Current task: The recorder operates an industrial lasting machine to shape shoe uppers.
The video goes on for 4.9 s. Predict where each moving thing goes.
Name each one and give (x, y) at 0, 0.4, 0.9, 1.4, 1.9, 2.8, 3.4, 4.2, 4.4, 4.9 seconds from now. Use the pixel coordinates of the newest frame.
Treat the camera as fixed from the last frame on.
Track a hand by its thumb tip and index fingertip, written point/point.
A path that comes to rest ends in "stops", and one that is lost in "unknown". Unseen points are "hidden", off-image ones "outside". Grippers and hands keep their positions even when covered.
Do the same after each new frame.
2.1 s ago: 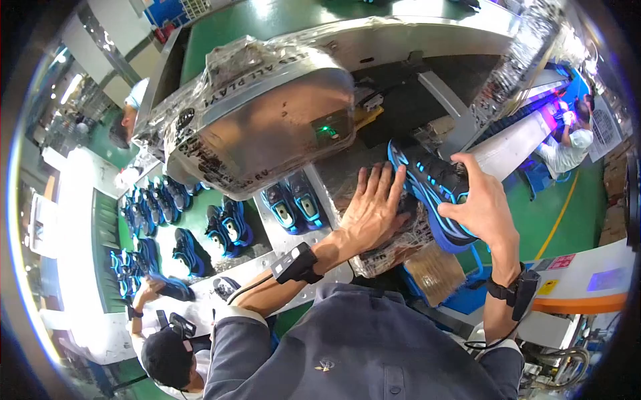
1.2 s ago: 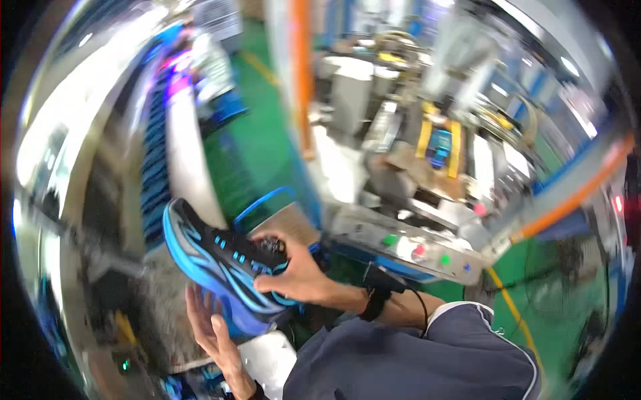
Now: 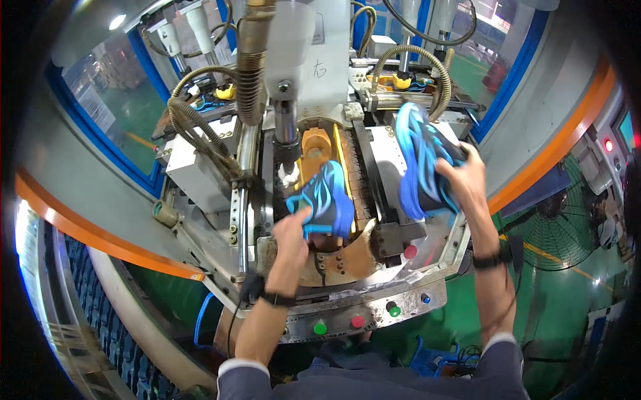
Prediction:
black and blue sneaker: (427, 163) (319, 180) (313, 196) (313, 196) hidden hidden hidden hidden hidden hidden
black and blue sneaker: (324, 202) (249, 346) outside outside outside outside stops
black and blue sneaker: hidden hidden hidden hidden hidden hidden outside (465, 243) (472, 237) (336, 186)
black and blue sneaker: hidden hidden hidden hidden hidden hidden hidden (345, 183) (336, 181) (290, 315)
left hand: (307, 212)/(307, 211) (246, 385)/(241, 376) outside outside outside outside outside (361, 199)/(340, 195) (342, 194)/(330, 194) (271, 350)/(270, 339)
right hand: (437, 166)/(453, 150) (316, 169)/(330, 154) (304, 320)/(297, 319) (256, 329)/(250, 326) unknown

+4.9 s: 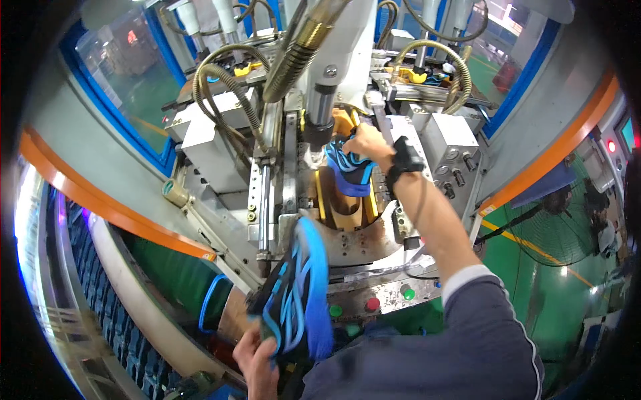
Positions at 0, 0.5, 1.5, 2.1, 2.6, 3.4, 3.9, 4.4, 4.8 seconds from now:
black and blue sneaker: (350, 160) (339, 179) (339, 179) hidden hidden hidden hidden hidden hidden
black and blue sneaker: (294, 298) (277, 385) outside outside hidden hidden hidden hidden hidden
black and blue sneaker: hidden hidden hidden hidden hidden outside (512, 276) (551, 206) (490, 134)
black and blue sneaker: hidden hidden hidden hidden hidden hidden (516, 190) (429, 148) (459, 178)
left hand: (272, 339)/(270, 326) outside outside outside outside outside (483, 296)/(461, 260) (428, 159)/(412, 155) (424, 201)/(420, 199)
right hand: (347, 148)/(363, 138) (325, 281)/(318, 277) (244, 311)/(242, 301) unknown

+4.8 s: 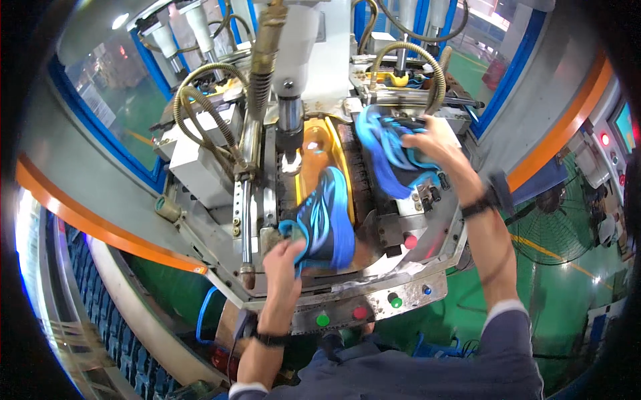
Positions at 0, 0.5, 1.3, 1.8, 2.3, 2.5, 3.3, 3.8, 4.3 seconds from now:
black and blue sneaker: (397, 153) (304, 185) (291, 260) hidden hidden hidden hidden hidden hidden
black and blue sneaker: (322, 224) (241, 382) outside outside outside stops
black and blue sneaker: hidden hidden hidden hidden hidden hidden outside (397, 314) (512, 217)
black and blue sneaker: hidden hidden hidden hidden hidden hidden hidden (463, 224) (399, 162)
left hand: (299, 244)/(300, 240) outside outside outside outside outside outside (392, 344)/(375, 319) (399, 176)/(383, 174)
right hand: (405, 147)/(415, 131) (310, 189)/(315, 170) (248, 327)/(243, 322) unknown

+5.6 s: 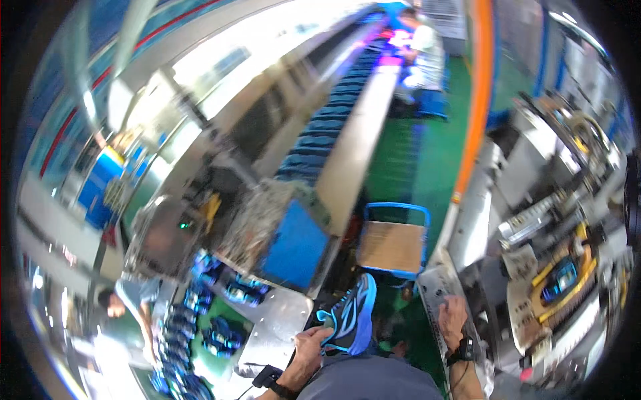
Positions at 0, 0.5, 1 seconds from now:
black and blue sneaker: (350, 317) (241, 329) (214, 310)
left hand: (329, 330)/(330, 327) (250, 342)/(253, 342) (235, 322)/(233, 326)
right hand: (446, 305)/(446, 300) (428, 259)/(429, 251) (292, 170)/(303, 168)

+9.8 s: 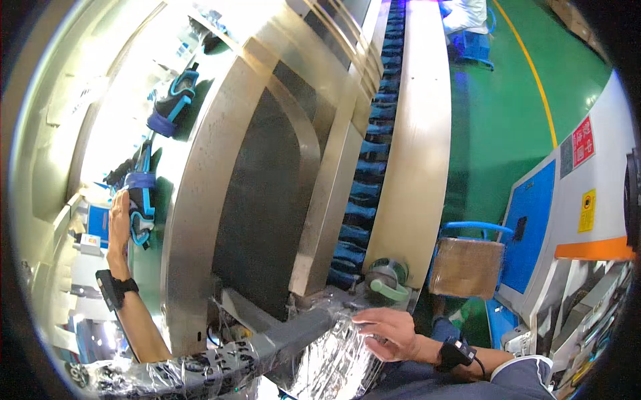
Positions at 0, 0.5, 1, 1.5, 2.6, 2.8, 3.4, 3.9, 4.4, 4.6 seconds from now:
black and blue sneaker: hidden hidden hidden hidden hidden hidden hidden hidden (535, 390) (489, 396)
black and blue sneaker: (139, 203) (132, 294) (157, 398) (389, 295) (433, 339) (511, 365) hidden hidden (594, 321) hidden
left hand: (129, 197)/(125, 190) (141, 321)/(122, 303) outside (343, 384)/(306, 368) outside outside unknown
right hand: (365, 337)/(366, 330) (369, 332)/(369, 328) (361, 358)/(359, 328) outside/(400, 370) outside unknown

